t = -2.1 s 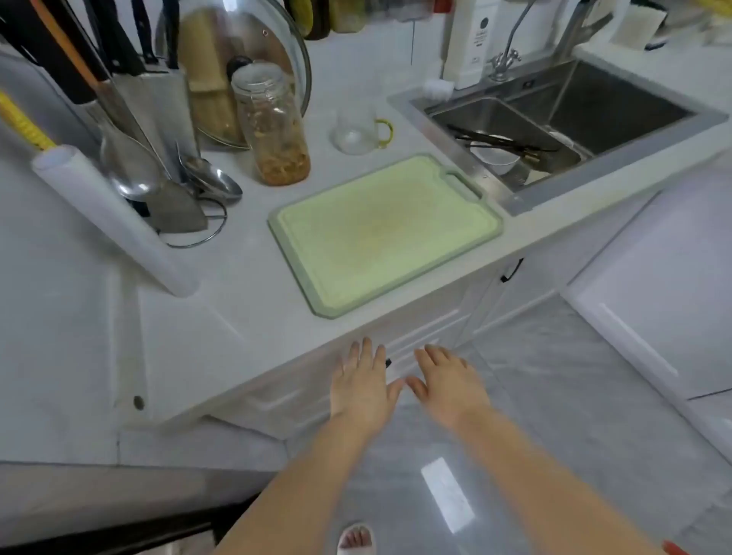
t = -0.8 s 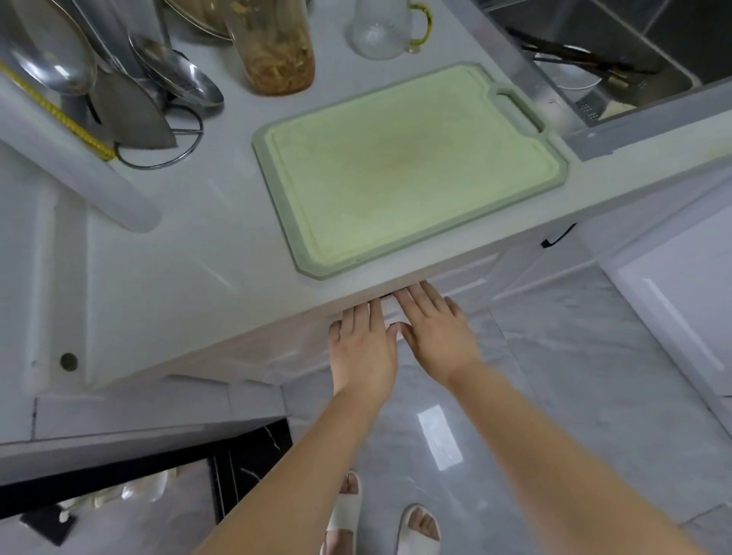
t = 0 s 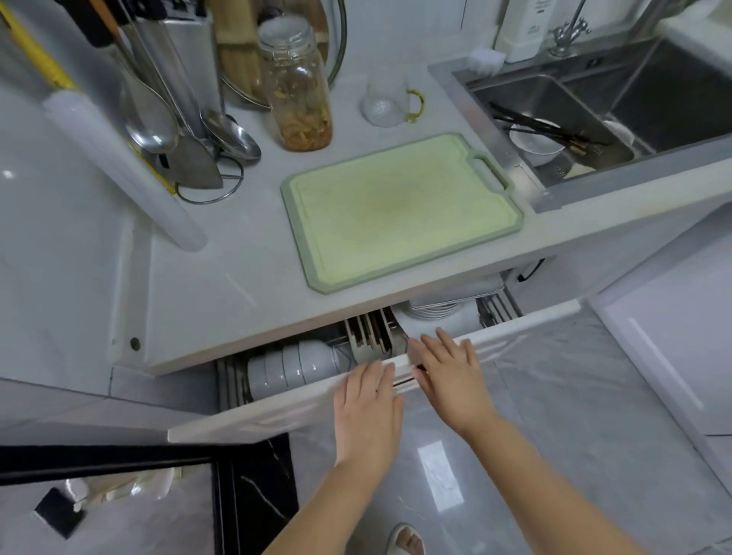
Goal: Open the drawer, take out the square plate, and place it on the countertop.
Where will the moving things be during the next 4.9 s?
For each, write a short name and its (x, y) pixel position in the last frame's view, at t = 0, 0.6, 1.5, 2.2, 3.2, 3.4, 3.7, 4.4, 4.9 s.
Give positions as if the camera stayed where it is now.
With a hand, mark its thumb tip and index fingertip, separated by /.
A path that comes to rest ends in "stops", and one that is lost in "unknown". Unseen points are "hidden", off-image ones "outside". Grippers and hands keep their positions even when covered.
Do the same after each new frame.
white drawer with wire dish rack: (383, 375) (402, 439) (426, 510) (491, 486) stops
white square plate: (457, 289) (457, 289) (457, 289) (457, 289) (494, 344) (496, 345) (501, 348) (670, 385) outside
left hand: (404, 412)/(392, 378) (391, 441)/(392, 428) (425, 521)/(414, 513) (435, 448)/(435, 457) (445, 370)/(433, 360) (441, 369)/(429, 359) (442, 364)/(438, 359) (539, 370)/(567, 334) outside
right hand: (414, 366)/(410, 338) (436, 426)/(434, 420) (463, 501)/(460, 489) (506, 443)/(497, 444) (561, 386)/(547, 370) (567, 389)/(550, 372) (574, 396)/(556, 379) outside outside

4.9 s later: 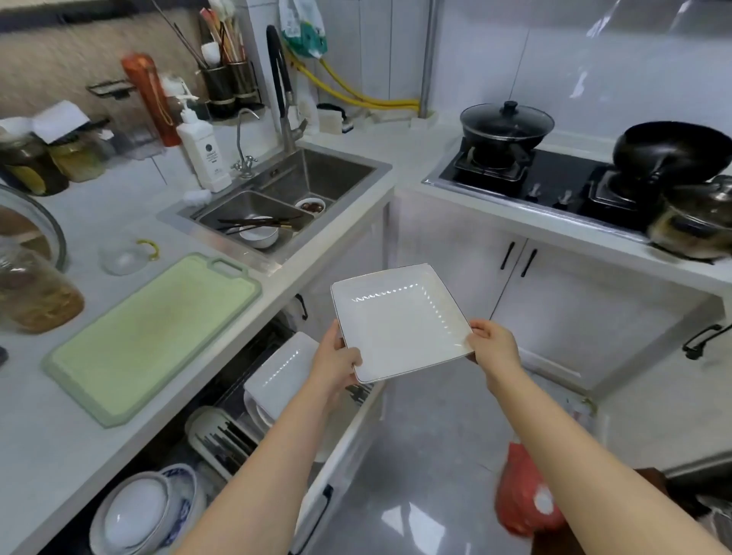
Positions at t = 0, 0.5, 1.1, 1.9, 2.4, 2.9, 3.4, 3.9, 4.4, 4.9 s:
white square plate: (400, 322) (447, 295) (448, 250) (451, 200) (421, 166) (409, 143) (396, 135) (372, 128) (367, 123) (364, 119)
left hand: (356, 364)/(362, 320) (402, 333)/(407, 290) (403, 277)/(404, 247) (417, 228)/(407, 216) (391, 187)/(385, 174) (384, 162)/(377, 152) (375, 151)/(370, 141) (348, 141)/(345, 134) (344, 135)/(341, 130) (345, 135)/(340, 131)
right hand: (473, 344)/(456, 328) (518, 323)/(499, 307) (505, 286)/(496, 268) (494, 213)/(485, 202) (458, 182)/(452, 173) (442, 157)/(435, 147) (430, 148)/(422, 146) (402, 144)/(395, 139) (395, 135)/(390, 130) (390, 127)/(385, 120)

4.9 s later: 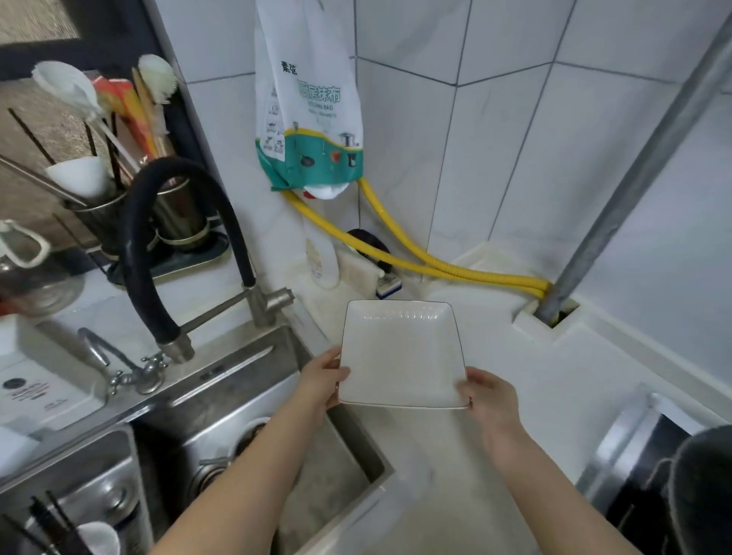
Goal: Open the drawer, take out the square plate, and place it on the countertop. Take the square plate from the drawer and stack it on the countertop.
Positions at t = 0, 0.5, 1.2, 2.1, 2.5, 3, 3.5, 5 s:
left hand: (347, 377)/(348, 348) (340, 360)/(347, 338) (352, 330)/(366, 318) (338, 360)/(331, 339) (320, 486)/(318, 493) outside outside outside
right hand: (460, 393)/(451, 379) (437, 396)/(434, 396) (426, 393)/(429, 396) (411, 410)/(409, 413) (382, 489)/(386, 468) outside outside outside

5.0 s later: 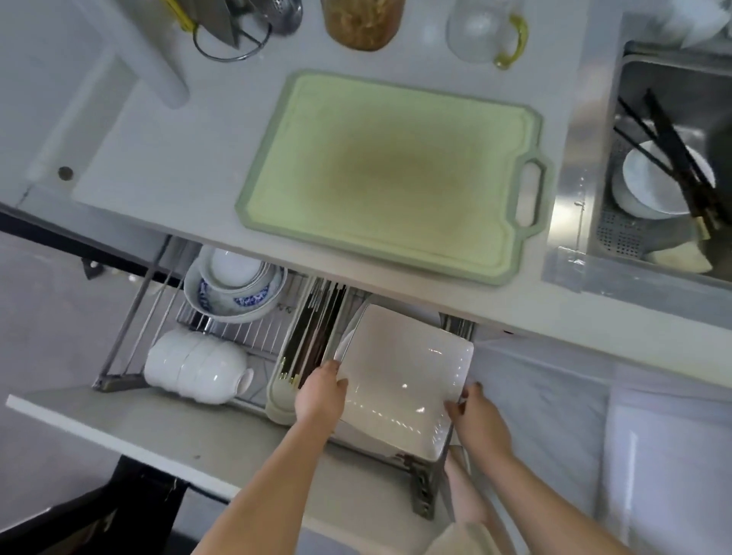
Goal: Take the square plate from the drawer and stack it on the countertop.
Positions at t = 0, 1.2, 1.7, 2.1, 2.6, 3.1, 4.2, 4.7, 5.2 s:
white square plate: (403, 379) (519, 434) outside outside outside outside outside outside outside
left hand: (339, 375)/(336, 358) (453, 450)/(462, 451) (724, 552)/outside outside outside outside outside outside outside
right hand: (448, 400)/(461, 400) (625, 494)/(619, 483) outside outside outside outside outside outside outside

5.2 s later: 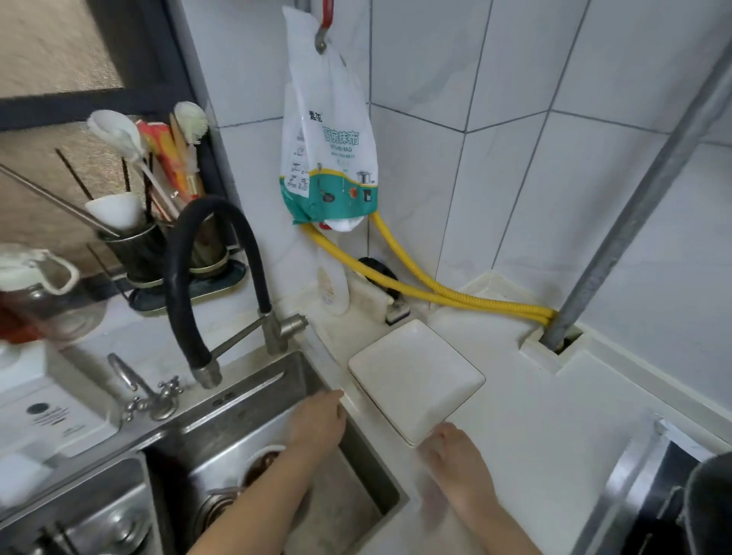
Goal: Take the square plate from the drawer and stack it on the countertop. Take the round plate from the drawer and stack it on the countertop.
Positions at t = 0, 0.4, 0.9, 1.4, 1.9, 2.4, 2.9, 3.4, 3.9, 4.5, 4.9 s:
left hand: (342, 403)/(343, 385) (312, 530)/(299, 531) outside outside unknown
right hand: (432, 444)/(432, 438) (391, 536)/(398, 500) outside outside outside unknown

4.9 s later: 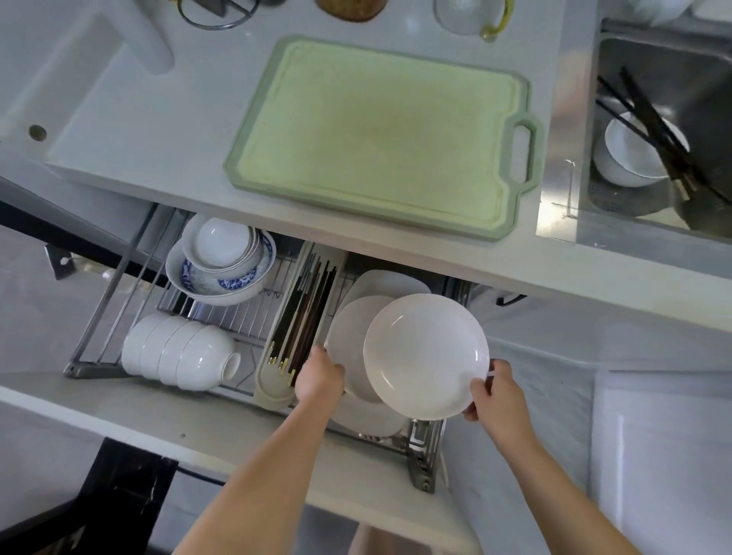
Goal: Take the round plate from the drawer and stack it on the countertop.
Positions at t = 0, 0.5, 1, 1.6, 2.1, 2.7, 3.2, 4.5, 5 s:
white round plate: (426, 356) (442, 361) (519, 414) outside outside outside outside outside outside
white round plate: (355, 347) (358, 351) (392, 409) (667, 446) outside outside outside outside outside
left hand: (334, 368)/(326, 356) (328, 367)/(325, 364) (344, 436)/(347, 441) (566, 486)/(564, 481) outside outside outside outside outside
right hand: (479, 382)/(478, 368) (500, 396)/(495, 377) (595, 462)/(593, 443) outside outside outside outside outside outside

